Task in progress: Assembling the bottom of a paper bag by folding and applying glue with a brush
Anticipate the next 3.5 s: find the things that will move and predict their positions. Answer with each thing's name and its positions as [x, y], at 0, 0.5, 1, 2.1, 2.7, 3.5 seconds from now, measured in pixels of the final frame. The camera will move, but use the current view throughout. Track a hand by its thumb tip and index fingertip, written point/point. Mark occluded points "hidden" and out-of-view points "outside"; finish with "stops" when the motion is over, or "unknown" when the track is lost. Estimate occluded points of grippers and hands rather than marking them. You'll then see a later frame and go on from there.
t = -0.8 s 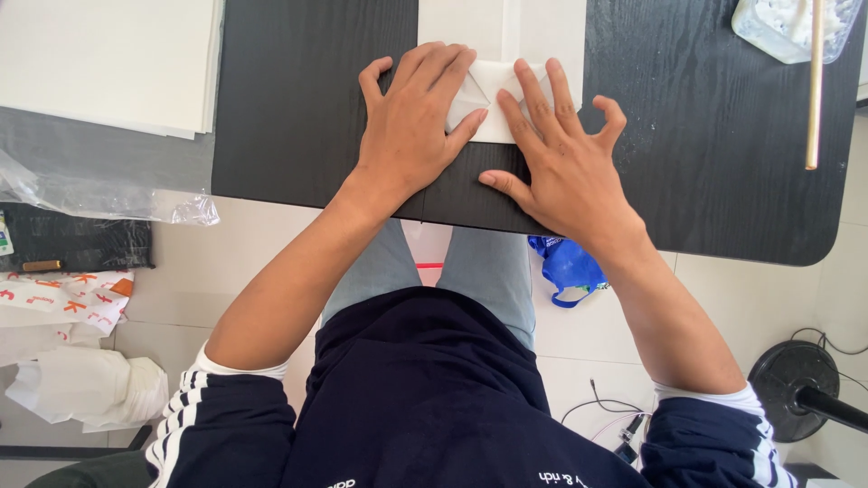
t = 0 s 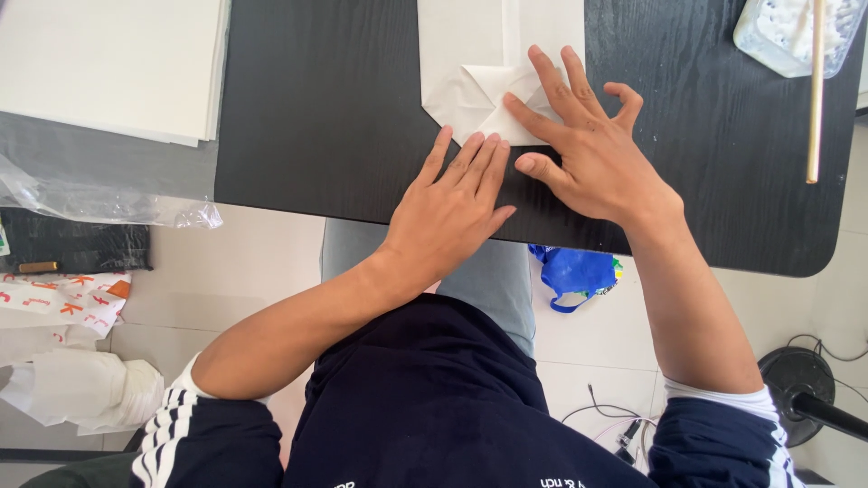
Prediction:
white paper bag with brown cardboard insert: [502, 43] [502, 43] [502, 43] [518, 60] [486, 163] [461, 234]
left hand: [514, 208]/[506, 145] [553, 207]/[536, 128] [538, 209]/[515, 112] [481, 132]/[478, 139] [463, 284]/[468, 282] [379, 155]/[280, 206]
right hand: [515, 160]/[501, 102] [528, 137]/[499, 103] [534, 124]/[508, 98] [533, 148]/[535, 150] [508, 312]/[489, 301] [505, 312]/[500, 294]

